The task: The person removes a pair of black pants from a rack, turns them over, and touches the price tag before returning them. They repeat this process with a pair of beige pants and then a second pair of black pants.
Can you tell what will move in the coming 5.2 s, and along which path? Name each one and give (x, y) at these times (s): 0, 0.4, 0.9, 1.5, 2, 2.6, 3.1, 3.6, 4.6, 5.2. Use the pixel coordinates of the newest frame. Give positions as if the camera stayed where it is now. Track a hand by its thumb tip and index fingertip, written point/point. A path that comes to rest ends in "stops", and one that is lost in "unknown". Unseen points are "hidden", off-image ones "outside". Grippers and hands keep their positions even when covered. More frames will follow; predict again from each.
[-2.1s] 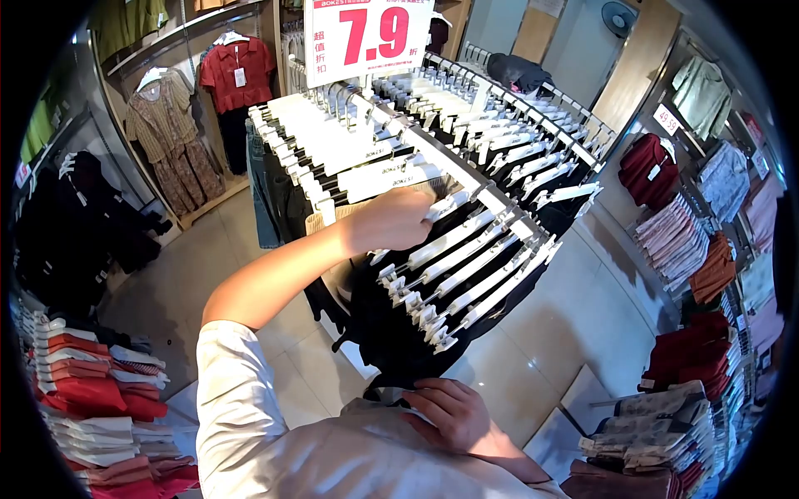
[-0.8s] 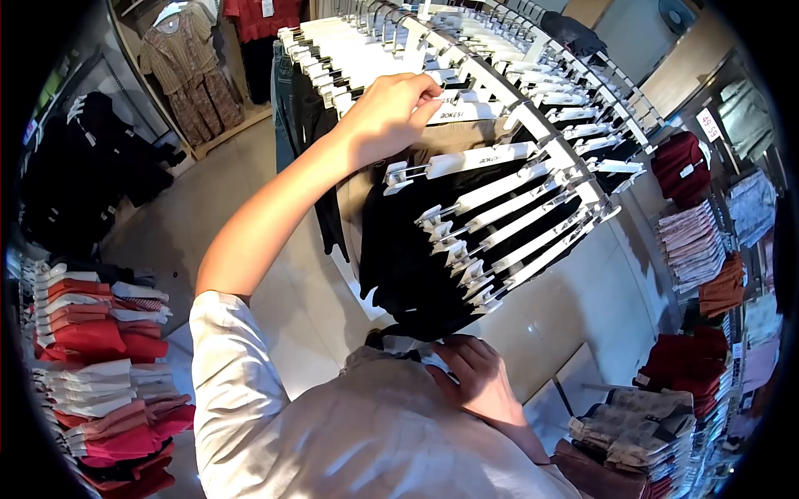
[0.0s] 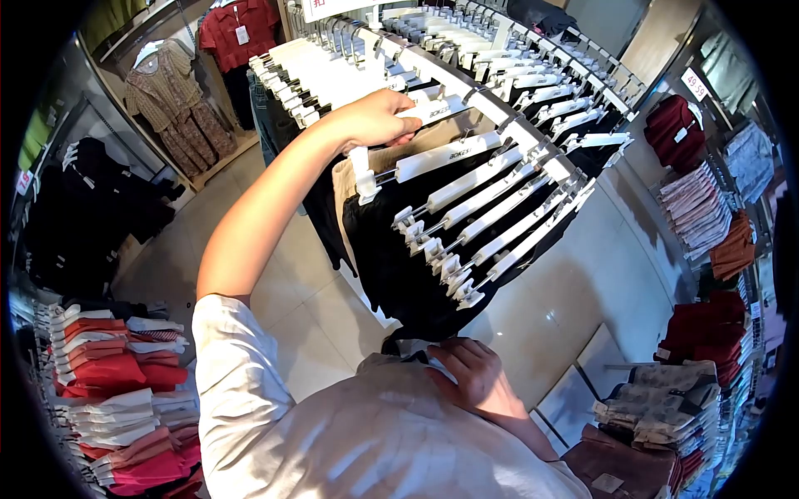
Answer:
beige pants on a white clip hanger: (399, 150) (388, 168) (337, 292) (336, 385) (504, 422) (695, 390) (744, 390) (717, 383) hidden (700, 409)
left hand: (422, 124)/(417, 133) (421, 155)/(422, 153) (318, 275)/(323, 274) (321, 404)/(312, 408) (496, 436)/(476, 432) (712, 359)/(724, 330) (696, 361)/(699, 336) (637, 362)/(629, 347) (632, 416)/(641, 407) (679, 409)/(684, 391)
right hand: (435, 369)/(436, 351) (436, 375)/(437, 357) (442, 371)/(444, 354) (463, 376)/(463, 357) (555, 413)/(569, 383) (706, 349)/(720, 330) unknown

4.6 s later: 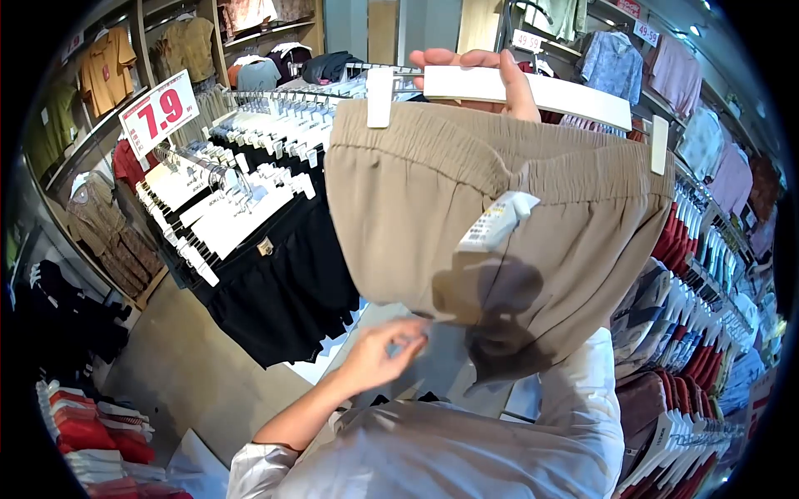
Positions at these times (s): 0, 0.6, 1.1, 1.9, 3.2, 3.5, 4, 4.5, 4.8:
beige pants on a white clip hanger: (493, 218) (481, 279) (480, 299) (472, 303) (455, 337) (443, 343) (449, 345) (444, 355) (428, 351)
left hand: (421, 342)/(425, 326) (453, 298)/(446, 274) (451, 314)/(458, 303) (439, 325)/(442, 315) (425, 338)/(422, 304) (417, 336)/(408, 321) (408, 354)/(416, 326) (414, 351)/(418, 333) (382, 322)/(379, 288)
right hand: (511, 56)/(465, 62) (502, 158)/(463, 158) (485, 206)/(460, 213) (479, 222)/(449, 226) (471, 265)/(435, 252) (425, 293)/(420, 272) (464, 275)/(454, 258) (444, 287)/(427, 278) (436, 294)/(421, 286)

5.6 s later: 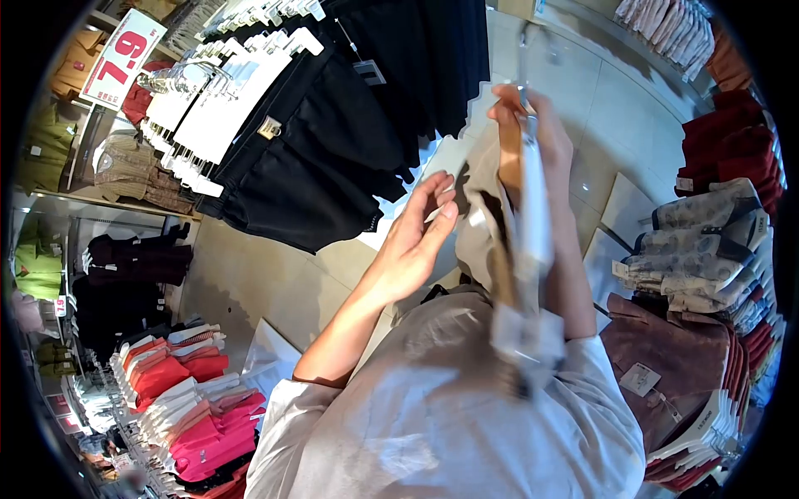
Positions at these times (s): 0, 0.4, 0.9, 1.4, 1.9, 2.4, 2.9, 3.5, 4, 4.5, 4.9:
beige pants on a white clip hanger: (493, 231) (486, 234) (494, 229) (507, 227) (501, 211) (499, 218) (494, 230) (478, 174) (470, 103) (415, 38) (401, 18)
left hand: (452, 203)/(443, 174) (428, 247)/(444, 234) (481, 310)/(505, 276) (499, 288)/(504, 254) (510, 278)/(516, 253) (495, 282)/(498, 251) (480, 286)/(492, 251) (395, 224)/(406, 202) (370, 195)/(374, 190) (370, 202)/(368, 189) (392, 229)/(391, 213)
right hand: (492, 122)/(501, 94) (495, 94)/(504, 71) (553, 166)/(551, 137) (594, 145)/(562, 131) (576, 136)/(540, 126) (557, 134)/(529, 122) (548, 119)/(539, 125) (532, 65)/(561, 28) unknown

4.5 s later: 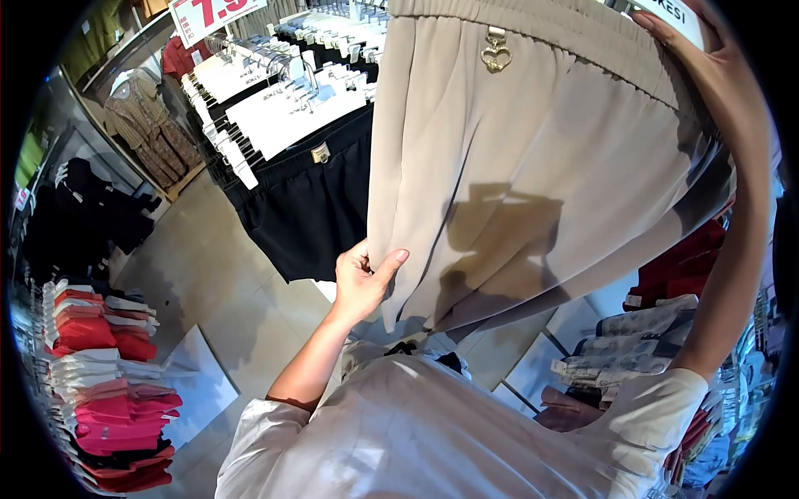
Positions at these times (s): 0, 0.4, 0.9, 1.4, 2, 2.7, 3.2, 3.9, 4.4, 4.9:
beige pants on a white clip hanger: (524, 168) (522, 153) (556, 167) (529, 191) (503, 198) (550, 157) (499, 156) (536, 194) (556, 180) (461, 262)
left hand: (405, 251)/(403, 241) (412, 278)/(413, 266) (402, 276)/(406, 277) (382, 276)/(405, 293) (374, 289)/(385, 321) (343, 252)/(332, 239) (452, 279)/(437, 244) (410, 250)/(414, 274) (421, 273)/(425, 259) (409, 200)/(446, 187)

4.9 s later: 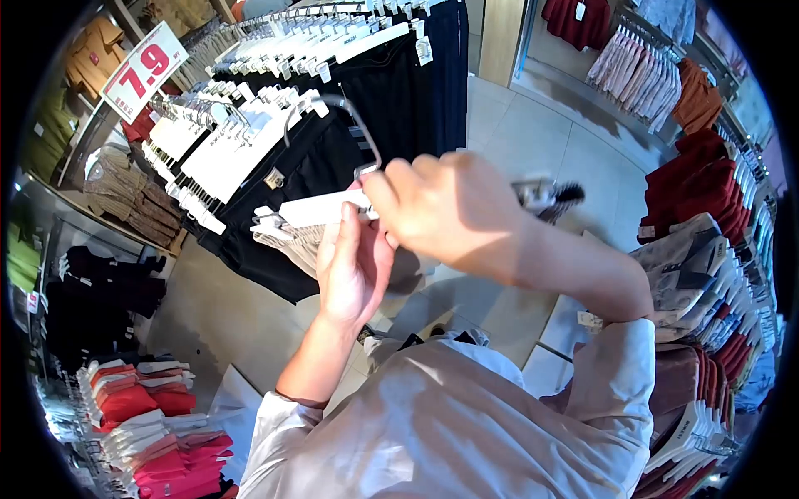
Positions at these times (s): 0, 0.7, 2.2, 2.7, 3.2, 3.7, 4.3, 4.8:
beige pants on a white clip hanger: (406, 256) (368, 220) (386, 227) (365, 280) (381, 250) (386, 252) (389, 248) (401, 254)
left hand: (333, 209)/(371, 182) (226, 135)/(261, 100) (181, 179)/(202, 142) (235, 146)/(292, 185) (281, 165)/(303, 201) (293, 178)/(314, 214) (306, 193)/(316, 227) (335, 205)/(339, 241)
right hand: (408, 208)/(397, 190) (454, 245)/(446, 228) (498, 289)/(503, 275) (423, 363)/(408, 343) (409, 286)/(421, 237) (393, 303)/(391, 273) (424, 302)/(421, 284) (430, 299)/(422, 294)

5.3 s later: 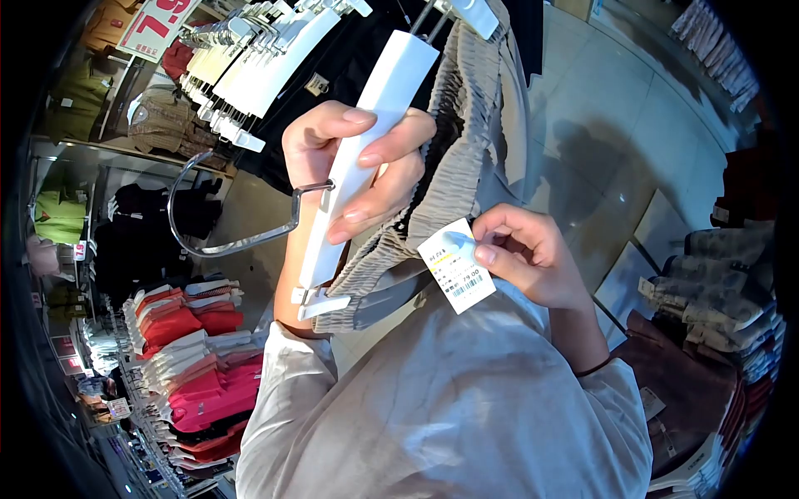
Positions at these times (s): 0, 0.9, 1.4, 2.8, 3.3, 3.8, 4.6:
beige pants on a white clip hanger: (456, 181) (439, 205) (367, 244) (172, 225) (131, 205) (158, 162) (196, 141)
left hand: (357, 105)/(358, 161) (399, 215)/(410, 237) (343, 243)/(358, 246) (142, 243)/(146, 231) (134, 188)/(129, 186) (160, 137)/(153, 130) (192, 115)/(199, 97)
right hand: (475, 250)/(471, 241) (451, 260)/(455, 231) (406, 298)/(399, 268) (187, 185)/(176, 176) (156, 125)/(149, 122) (183, 98)/(183, 96) (229, 62)/(230, 64)

